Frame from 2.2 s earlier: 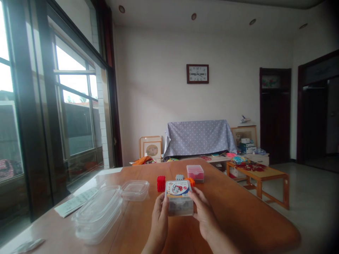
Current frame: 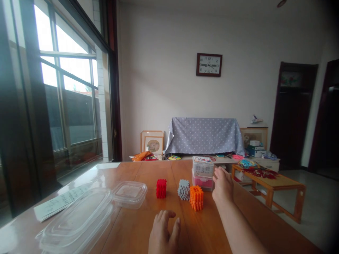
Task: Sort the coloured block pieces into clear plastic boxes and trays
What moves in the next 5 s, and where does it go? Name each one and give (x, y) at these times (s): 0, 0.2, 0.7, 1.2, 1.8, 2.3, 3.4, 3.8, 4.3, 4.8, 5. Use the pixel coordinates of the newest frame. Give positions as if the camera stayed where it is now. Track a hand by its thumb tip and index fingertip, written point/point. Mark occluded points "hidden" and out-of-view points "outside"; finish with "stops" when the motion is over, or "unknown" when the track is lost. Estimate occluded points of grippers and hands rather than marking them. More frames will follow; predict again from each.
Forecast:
small clear plastic tray: (130, 197) (130, 197) (130, 197) (130, 197) (130, 197) (130, 197) (130, 197) (130, 197) (132, 201) (141, 211) (155, 222)
small clear plastic lid: (130, 190) (130, 190) (130, 190) (130, 190) (131, 193) (137, 193) (85, 207) stops
left hand: (179, 220)/(177, 219) (176, 223)/(176, 221) (166, 221)/(167, 219) (150, 214)/(148, 210) (141, 209)/(141, 199) (137, 208)/(140, 204) (94, 231)/(90, 219) (107, 230)/(100, 217) (145, 215)/(145, 209) (164, 224)/(164, 220) (187, 246)/(185, 240)
right hand: (221, 169)/(220, 167) (201, 189)/(198, 187) (175, 218)/(179, 230) (174, 217)/(179, 229) (173, 216)/(179, 227) (173, 216)/(179, 227) (174, 220)/(178, 231) (173, 219)/(177, 231) (173, 217)/(177, 228) (176, 211)/(180, 224) (186, 203)/(184, 213)

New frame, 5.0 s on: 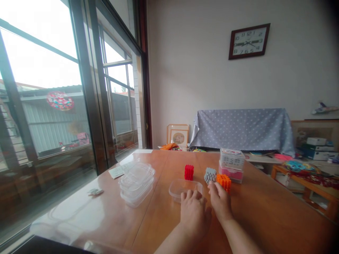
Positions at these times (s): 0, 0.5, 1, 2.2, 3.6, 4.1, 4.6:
small clear plastic tray: (185, 190) (202, 202) stops
left hand: (211, 210)/(210, 207) (181, 181)/(180, 178) (185, 179)/(185, 182) (189, 182)/(184, 165) (189, 185)/(185, 172) (190, 185)/(184, 171) unknown
right hand: (211, 183)/(209, 191) (226, 179)/(221, 184) (234, 179)/(227, 183) (228, 177)/(222, 183) (215, 180)/(218, 190) stops

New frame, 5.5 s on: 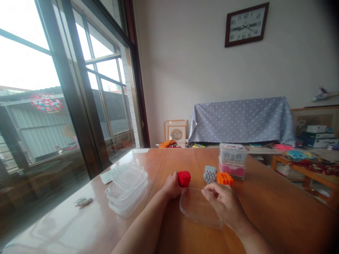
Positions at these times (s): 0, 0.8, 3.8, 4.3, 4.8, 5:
stack of red block pieces: (184, 179) (170, 198) (168, 206) stops
left hand: (186, 190)/(181, 178) (171, 213)/(166, 196) unknown
right hand: (204, 193)/(207, 197) (214, 190)/(214, 194) (179, 192)/(165, 194) unknown

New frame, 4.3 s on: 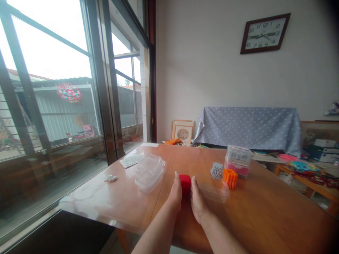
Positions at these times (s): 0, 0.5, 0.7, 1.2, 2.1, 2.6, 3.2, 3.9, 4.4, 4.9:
small clear plastic tray: (213, 190) (213, 190) (213, 190) (212, 192) (206, 189) (206, 190) stops
stack of red block pieces: (185, 185) (185, 184) (185, 184) (185, 184) (186, 184) (187, 184) (196, 183) stops
flat red block piece: hidden hidden hidden hidden hidden hidden hidden hidden (184, 175) (206, 180)
left hand: (177, 173)/(181, 175) (170, 175)/(174, 173) (170, 176)/(175, 173) (171, 175)/(177, 173) (174, 175)/(180, 173) (176, 175)/(181, 173) (180, 177)/(178, 171) (184, 182)/(188, 168) (185, 183)/(187, 170) (212, 188)/(211, 179)

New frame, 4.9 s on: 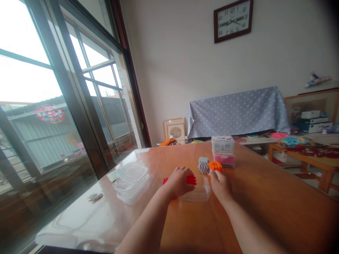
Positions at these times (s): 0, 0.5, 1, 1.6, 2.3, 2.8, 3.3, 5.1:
flat red block piece: (191, 180) (200, 187) (201, 191) stops
left hand: (194, 188)/(193, 178) (202, 193)/(200, 183) (197, 191)/(199, 188) (179, 175)/(181, 171) (168, 190)/(170, 178) (167, 185)/(170, 175) (167, 185)/(170, 177) (167, 183)/(165, 179)

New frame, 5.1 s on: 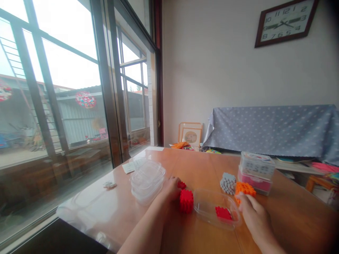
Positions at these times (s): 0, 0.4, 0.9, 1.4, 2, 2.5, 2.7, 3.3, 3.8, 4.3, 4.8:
flat red block piece: (182, 185) (181, 179) (182, 171) (201, 178) (225, 207) (225, 209) (226, 209) (227, 209) (225, 212) stops
left hand: (182, 190)/(181, 186) (179, 183)/(180, 185) (178, 172)/(180, 175) (195, 172)/(197, 173) (220, 199)/(221, 201) (218, 207)/(218, 203) (222, 213)/(222, 203) (225, 216)/(224, 211) (221, 187)/(218, 189) (176, 175)/(180, 182) (177, 177)/(181, 184)

